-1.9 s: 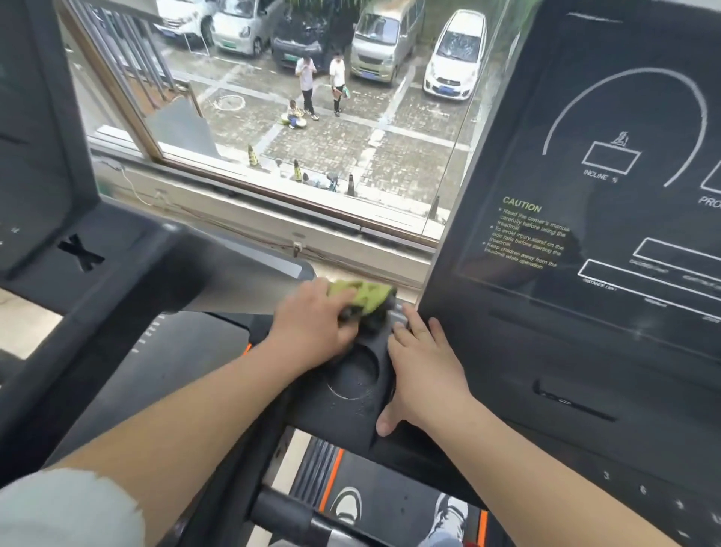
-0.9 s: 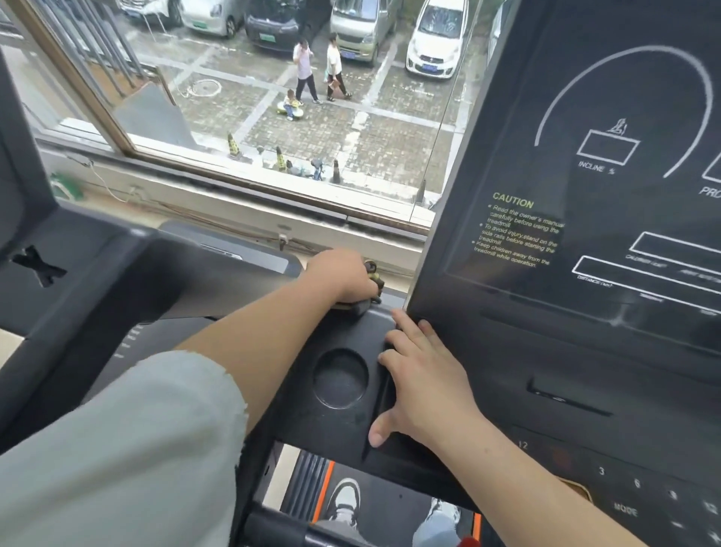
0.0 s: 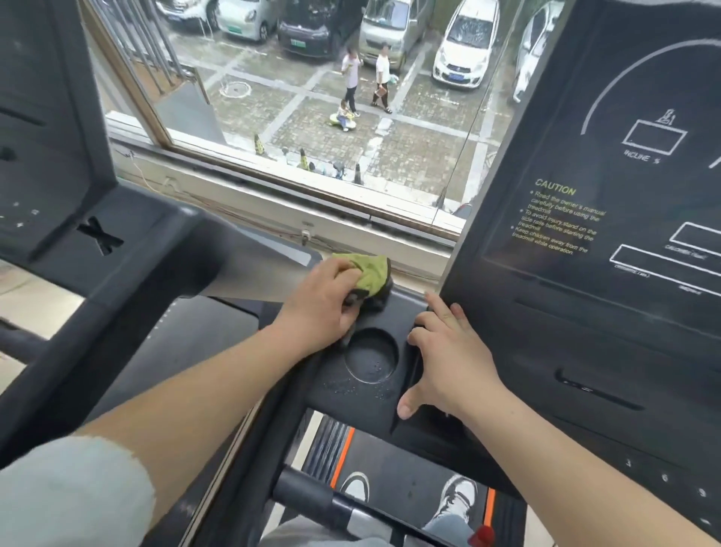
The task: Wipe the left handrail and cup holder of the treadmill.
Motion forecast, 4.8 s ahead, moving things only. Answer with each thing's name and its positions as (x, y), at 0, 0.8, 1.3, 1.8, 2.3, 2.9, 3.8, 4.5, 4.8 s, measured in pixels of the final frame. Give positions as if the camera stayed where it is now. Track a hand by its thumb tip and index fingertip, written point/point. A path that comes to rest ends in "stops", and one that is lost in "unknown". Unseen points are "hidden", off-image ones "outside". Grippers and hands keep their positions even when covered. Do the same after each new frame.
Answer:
green and black cleaning cloth: (367, 279) (377, 254) (435, 269) (329, 267) (333, 300) (388, 365) (371, 383) (358, 397) (401, 350)
left hand: (355, 305)/(356, 282) (379, 264)/(376, 251) (434, 281)/(425, 279) (332, 273)/(313, 270) (342, 347)/(330, 324) (376, 405)/(380, 382) (388, 346)/(385, 349) (364, 354)/(395, 353) (388, 346)/(374, 329)
right hand: (392, 411)/(407, 337) (393, 412)/(407, 342) (392, 408)/(407, 341) (389, 412)/(406, 348) (391, 413)/(406, 347) (392, 414)/(404, 326) (397, 422)/(409, 344) (393, 416)/(409, 342) (395, 419)/(406, 310)

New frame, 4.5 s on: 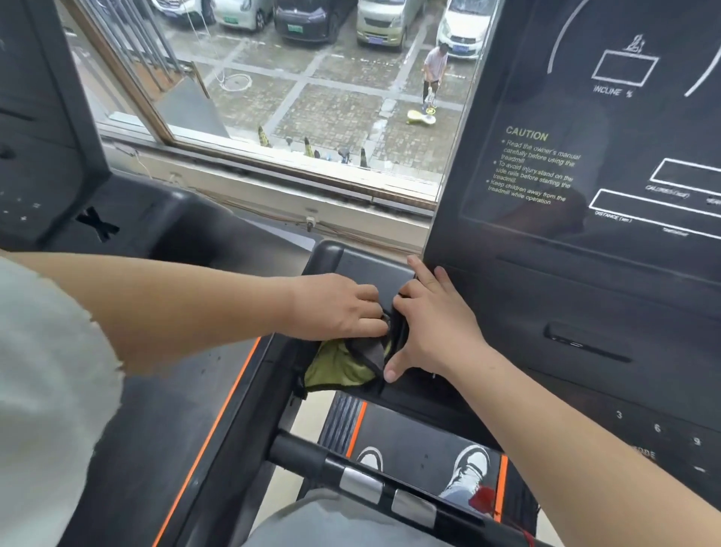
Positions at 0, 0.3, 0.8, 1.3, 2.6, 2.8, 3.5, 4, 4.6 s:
green and black cleaning cloth: (347, 361) (387, 314) (377, 325) (373, 299) (363, 267) (381, 260) (319, 276) (320, 294) (332, 276)
left hand: (351, 320)/(382, 318) (374, 312)/(361, 295) (342, 337)/(386, 317) (374, 316)/(352, 315) (374, 300)/(367, 273) (385, 282)/(386, 256) (322, 300)/(303, 274) (315, 308)/(301, 278) (330, 291)/(315, 260)
right hand: (379, 376)/(396, 307) (381, 379)/(391, 275) (380, 375)/(401, 253) (380, 371)/(402, 242) (378, 376)/(396, 289) (379, 373)/(399, 300) (382, 376)/(403, 306) (342, 384)/(355, 349) (342, 395)/(374, 321)

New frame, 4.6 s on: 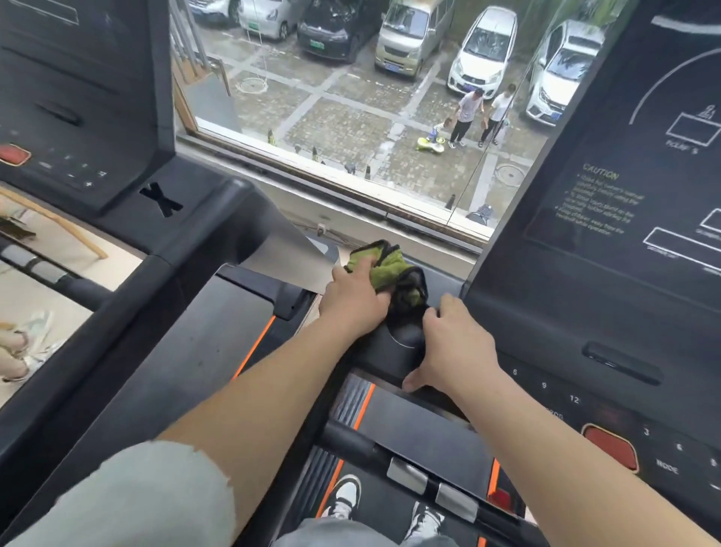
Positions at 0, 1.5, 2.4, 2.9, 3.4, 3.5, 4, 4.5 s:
green and black cleaning cloth: (389, 276) (334, 383) (350, 343) (393, 263) (349, 354) (333, 380) outside (314, 416)
left hand: (387, 290)/(373, 260) (328, 423)/(321, 366) (366, 364)/(335, 321) (395, 276)/(389, 243) (347, 385)/(339, 340) (337, 417)/(327, 366) outside/(234, 536) (321, 452)/(302, 387)
right hand: (399, 387)/(429, 322) (373, 468)/(395, 431) (368, 463)/(388, 450) (363, 465)/(378, 443) (370, 456)/(383, 453) (368, 458)/(383, 454) (408, 495)/(408, 495) (406, 485)/(401, 473)

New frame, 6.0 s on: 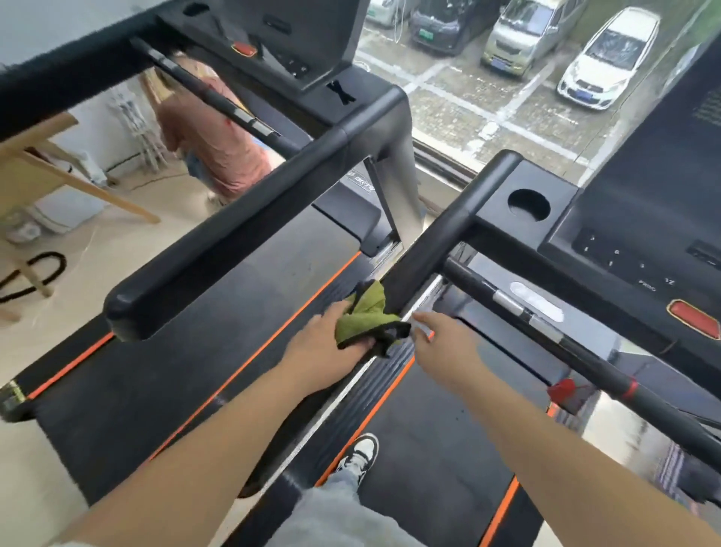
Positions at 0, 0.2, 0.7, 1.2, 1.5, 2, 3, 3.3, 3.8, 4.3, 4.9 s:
green and black cleaning cloth: (368, 319) (332, 360) (262, 445) (271, 448) (285, 469) (353, 434) (290, 463) (341, 397) (334, 401) (316, 411) (276, 395)
left hand: (371, 339)/(354, 305) (336, 385)/(319, 339) (268, 485)/(251, 428) (275, 488)/(258, 431) (297, 505)/(271, 445) (317, 452)/(328, 401) (248, 432)/(271, 402) (254, 431)/(273, 405) (240, 429)/(265, 407) (236, 427)/(257, 396) (204, 440)/(222, 401)
right hand: (417, 327)/(413, 314) (397, 353)/(392, 337) (348, 391)/(334, 368) (351, 419)/(340, 409) (339, 438)/(334, 447) (359, 408)/(358, 403) (288, 451)/(314, 453) (357, 376)/(356, 384) (354, 374)/(352, 386) (347, 377)/(343, 388) (268, 421)/(275, 400)

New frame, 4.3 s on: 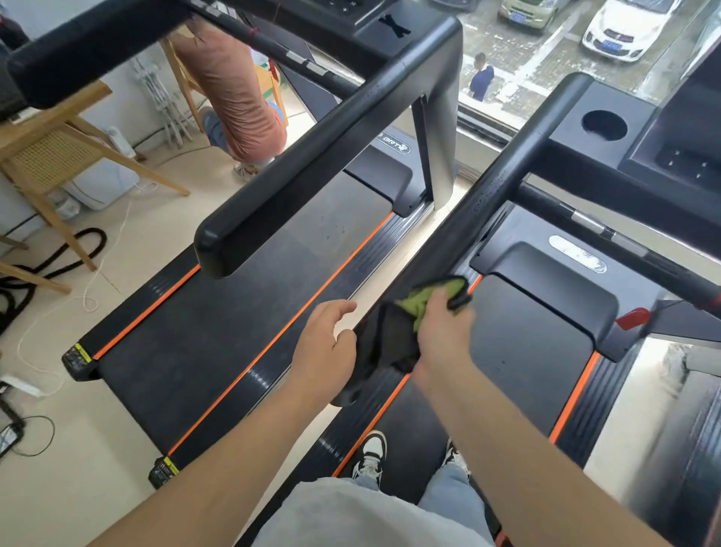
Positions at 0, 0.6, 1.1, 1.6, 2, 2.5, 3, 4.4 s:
green and black cleaning cloth: (415, 318) (376, 304) (349, 338) (414, 308) (456, 236) (496, 206) (540, 119) (583, 205)
left hand: (341, 333)/(357, 307) (319, 340)/(334, 304) (314, 346)/(334, 307) (434, 362)/(410, 280) (474, 255)/(432, 228) (511, 218)/(484, 185) (558, 115)/(519, 116) (612, 238)/(612, 215)
right hand: (444, 284)/(440, 296) (371, 328)/(375, 309) (348, 357)/(352, 339) (413, 286)/(398, 283) (540, 236)/(520, 226) (570, 206)/(570, 200) (572, 208)/(565, 206) (635, 252)/(648, 255)

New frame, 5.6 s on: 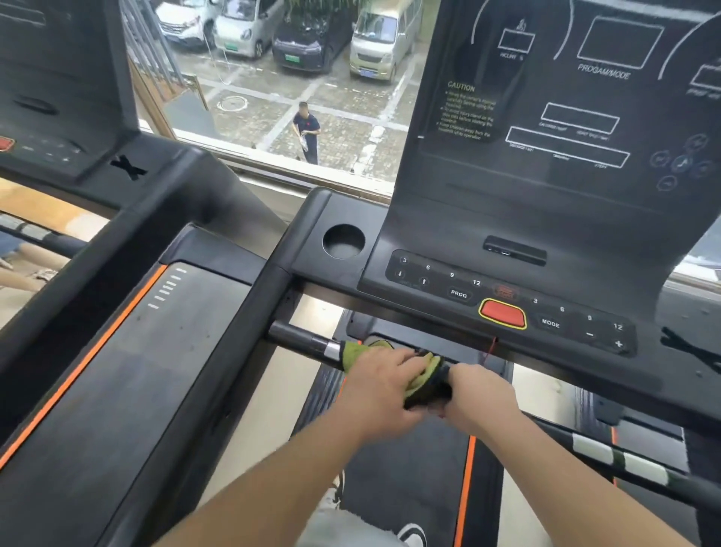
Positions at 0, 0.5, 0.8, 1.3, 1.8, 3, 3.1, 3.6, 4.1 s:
green and black cleaning cloth: (403, 370) (391, 372) (321, 350) (385, 373) (376, 214) (330, 327) (350, 345) (402, 373) (341, 372)
left hand: (422, 408)/(422, 368) (413, 429)/(427, 370) (308, 378)/(324, 335) (378, 383)/(390, 346) (380, 228)/(377, 208) (340, 349)/(337, 329) (365, 373)/(369, 345) (394, 406)/(402, 369) (331, 411)/(327, 385)
right hand: (441, 397)/(446, 388) (451, 402)/(443, 387) (430, 399)/(435, 392) (436, 366)/(435, 357) (386, 310)/(388, 308) (411, 396)/(407, 377) (415, 387)/(408, 376) (419, 385)/(421, 379) (419, 394)/(434, 389)

